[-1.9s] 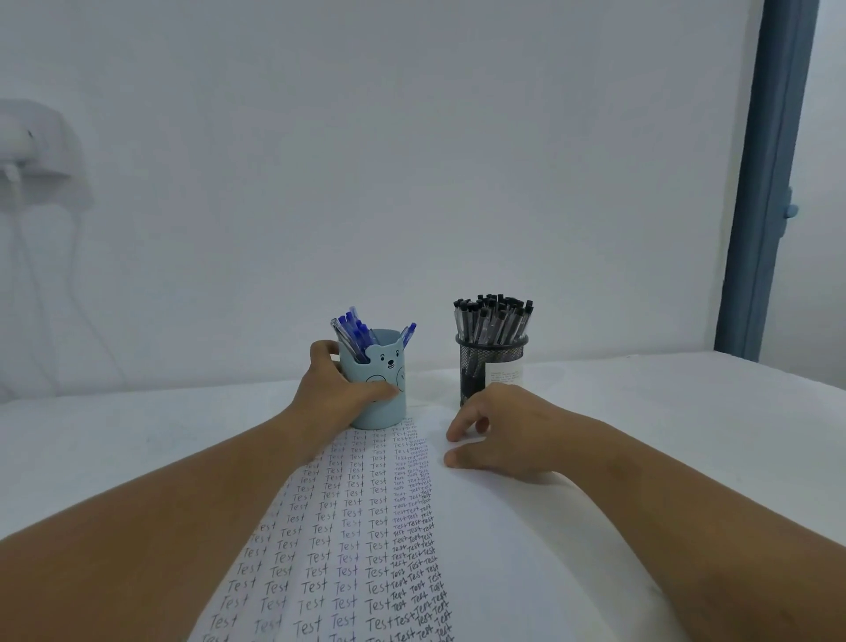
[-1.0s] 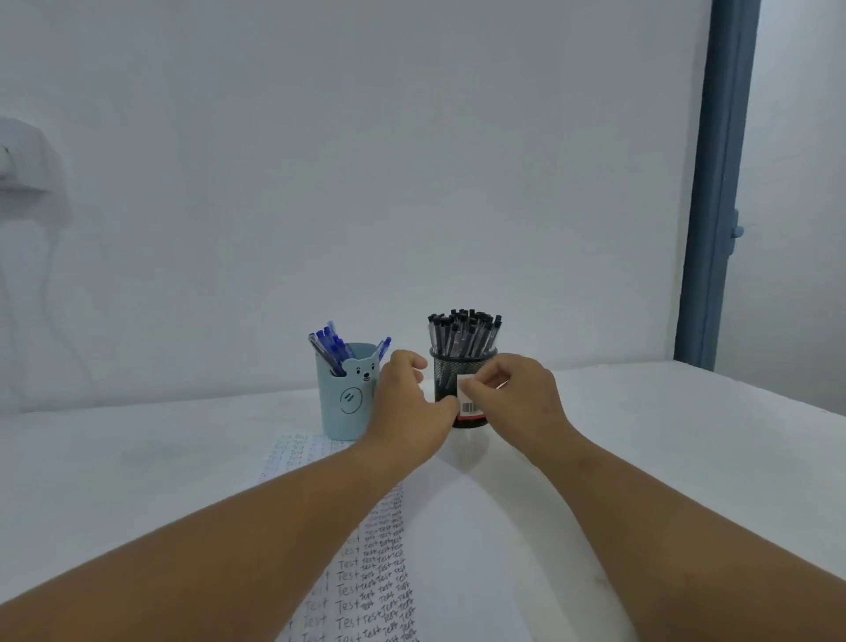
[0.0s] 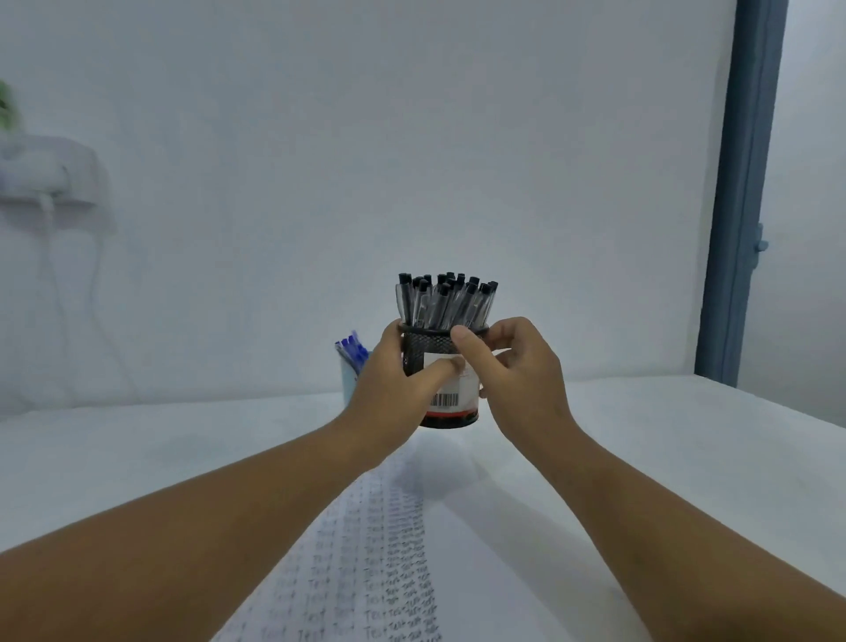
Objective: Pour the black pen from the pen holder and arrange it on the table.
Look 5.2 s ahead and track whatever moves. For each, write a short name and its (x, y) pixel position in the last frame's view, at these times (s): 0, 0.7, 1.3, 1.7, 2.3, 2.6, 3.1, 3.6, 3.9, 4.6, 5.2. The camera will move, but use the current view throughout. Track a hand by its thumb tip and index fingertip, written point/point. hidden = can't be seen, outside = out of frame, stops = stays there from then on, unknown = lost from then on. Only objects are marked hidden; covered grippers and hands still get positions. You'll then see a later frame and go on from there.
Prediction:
black mesh pen holder: (443, 377) (36, 432) (67, 453) (70, 447) (70, 454) (74, 454) (13, 438) (29, 432) (21, 427) (0, 422) (61, 388)
bunch of black pens: (446, 303) (139, 400) (162, 430) (150, 455) (145, 464) (148, 461) (140, 469) (117, 483) (114, 489) (108, 500) (159, 488)
left hand: (458, 355)/(446, 327) (126, 479)/(138, 380) (142, 490)/(161, 401) (119, 491)/(136, 404) (102, 486)/(132, 404) (96, 481)/(134, 403) (14, 477)/(46, 386) (57, 476)/(58, 385) (41, 471)/(42, 383) (21, 464)/(7, 382) (137, 423)/(83, 343)
right hand: (458, 326)/(480, 340) (104, 418)/(185, 340) (119, 468)/(163, 411) (155, 461)/(189, 421) (123, 519)/(152, 426) (148, 508)/(155, 432) (171, 506)/(175, 445) (94, 527)/(143, 434) (83, 526)/(151, 438) (87, 513)/(141, 441) (196, 348)/(196, 350)

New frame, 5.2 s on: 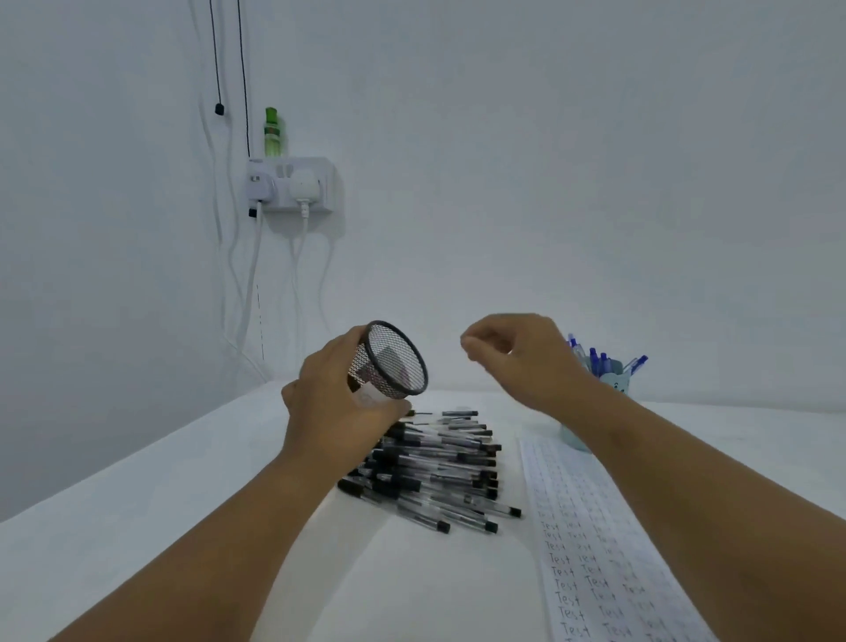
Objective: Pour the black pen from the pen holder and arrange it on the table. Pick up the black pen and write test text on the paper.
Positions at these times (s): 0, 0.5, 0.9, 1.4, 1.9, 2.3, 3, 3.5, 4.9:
black mesh pen holder: (381, 367) (580, 369) (727, 402) (723, 418) (718, 417) (718, 417) (744, 416) stops
left hand: (417, 404)/(376, 329) (599, 413)/(569, 332) (732, 429)/(691, 382) (729, 492)/(689, 470) (717, 496)/(679, 470) (717, 494)/(682, 471) (674, 368)/(665, 388) (515, 476)/(516, 456) (463, 383)/(466, 386)
right hand: (462, 341)/(457, 342) (561, 376)/(572, 316) (709, 400)/(742, 333) (707, 412)/(735, 380) (706, 443)/(714, 403) (705, 439)/(714, 405) (702, 394)/(711, 376) (553, 481)/(550, 486) (594, 465)/(591, 466)

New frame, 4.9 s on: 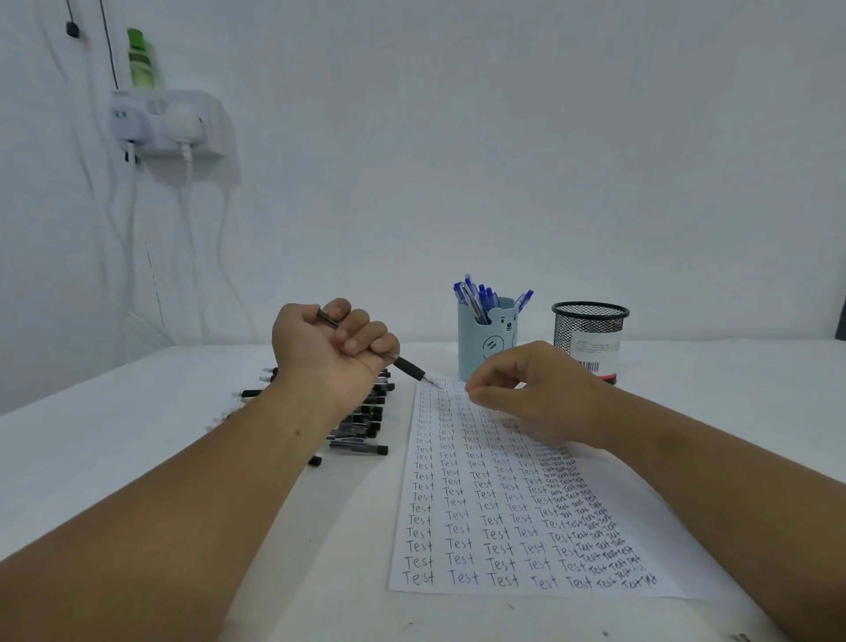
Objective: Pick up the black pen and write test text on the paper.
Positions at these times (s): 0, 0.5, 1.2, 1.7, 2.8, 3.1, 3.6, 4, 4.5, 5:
black pen: (375, 348) (458, 357) (590, 343) (582, 348) (583, 347) (583, 346) (582, 345) (595, 315) (549, 343) (585, 348)
left hand: (334, 317)/(335, 319) (412, 315)/(433, 311) (475, 431)/(469, 415) (465, 433)/(466, 414) (467, 432)/(466, 419) (469, 431)/(466, 418) (471, 430)/(469, 420) (469, 427)/(467, 421) stops
right hand: (469, 391)/(466, 392) (480, 382)/(488, 385) (549, 366)/(552, 374) (543, 373)/(546, 390) (545, 373)/(551, 392) (546, 371)/(553, 389) (548, 371)/(553, 386) (556, 319)/(554, 348) (515, 339)/(516, 356) (558, 352)/(551, 350)

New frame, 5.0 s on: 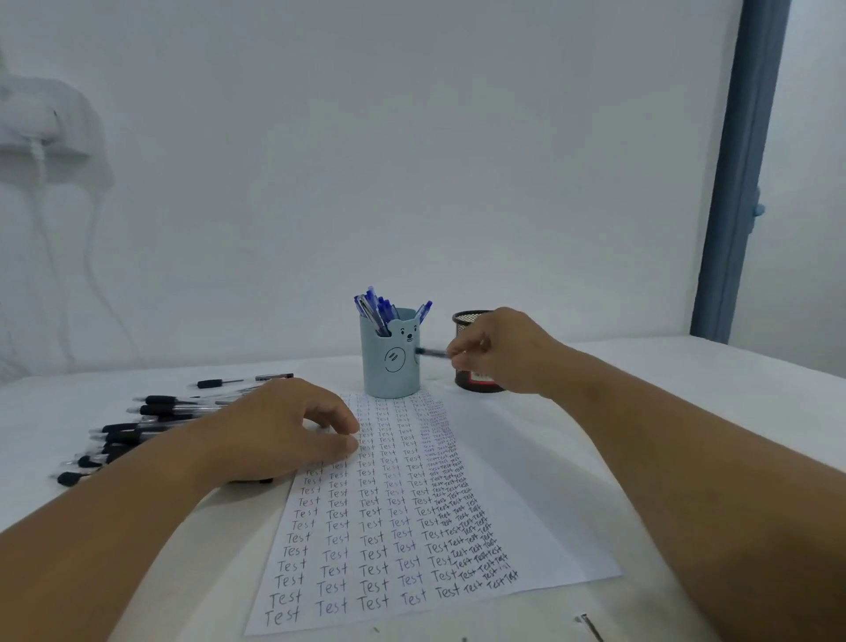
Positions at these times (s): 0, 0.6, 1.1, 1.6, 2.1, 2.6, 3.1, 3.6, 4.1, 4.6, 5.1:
black pen: (465, 357) (539, 392) (547, 392) stops
black pen: hidden hidden hidden (222, 477) (211, 480) (226, 422) (237, 371) (329, 372) (476, 344) (467, 347) (465, 350)
left hand: (359, 440)/(359, 434) (359, 439)/(359, 433) (359, 438)/(359, 433) (334, 417)/(340, 408) (262, 488)/(279, 455) (284, 354)/(287, 366) (197, 322)/(195, 322) (282, 326)/(303, 334) (398, 439)/(394, 418) (397, 445)/(392, 427) (398, 447)/(393, 428)
right hand: (454, 360)/(448, 360) (522, 396)/(507, 392) (536, 389)/(515, 386) (458, 375)/(444, 377) (338, 453)/(333, 456) (339, 454)/(333, 457) (338, 455)/(333, 456) (354, 401)/(364, 399) (450, 375)/(448, 390) (446, 377)/(445, 397) (444, 379)/(442, 400)

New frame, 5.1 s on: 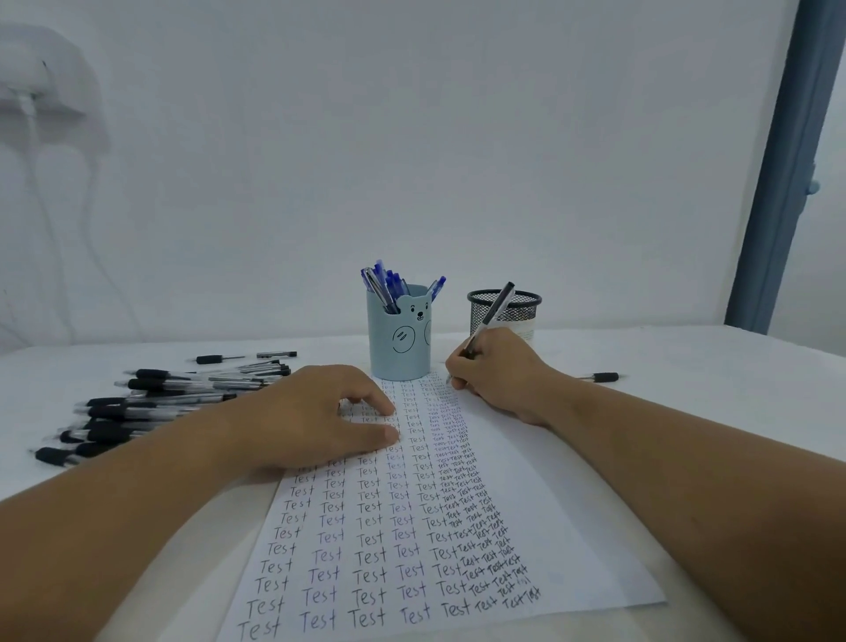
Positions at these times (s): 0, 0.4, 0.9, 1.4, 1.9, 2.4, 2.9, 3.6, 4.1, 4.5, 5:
black pen: (481, 331) (480, 330) (481, 329) (480, 329) (480, 326) (462, 317) (450, 318) (518, 365) (591, 388) (578, 396) (578, 396)
left hand: (404, 434)/(399, 413) (401, 431)/(399, 412) (400, 433)/(397, 414) (400, 434)/(398, 412) (398, 433)/(399, 412) (397, 433)/(397, 411) (398, 436)/(398, 413) (397, 436)/(398, 411) (397, 438)/(398, 413) (399, 439)/(401, 412) (272, 379)/(297, 379)
right hand: (457, 362)/(454, 384) (456, 363)/(455, 383) (460, 363)/(461, 386) (462, 360)/(467, 379) (460, 362)/(468, 378) (441, 326)/(449, 362) (437, 329)/(432, 325) (501, 367)/(483, 362) (576, 381)/(554, 380) (547, 365)/(526, 363) (367, 418)/(369, 415)

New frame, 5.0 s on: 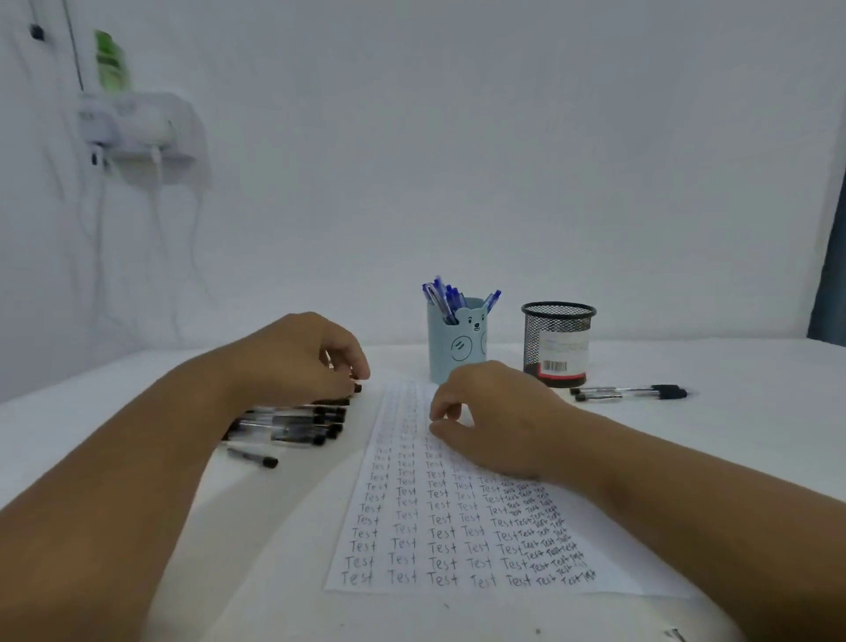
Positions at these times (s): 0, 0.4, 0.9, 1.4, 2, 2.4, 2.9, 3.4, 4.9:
black pen: hidden hidden (272, 391) (310, 333) (380, 351) (494, 332) (540, 343) stops
left hand: (349, 381)/(370, 381) (311, 431)/(323, 408) (330, 374)/(326, 369) (262, 282)/(284, 297) (334, 305)/(343, 320) (420, 326)/(436, 329) (453, 434)/(443, 415) stops
right hand: (430, 417)/(431, 416) (432, 425)/(431, 426) (435, 427)/(433, 429) (435, 426)/(433, 427) (417, 395)/(415, 373) (498, 373)/(506, 379) (516, 364)/(512, 381) (516, 370)/(510, 386) (518, 367)/(514, 388)

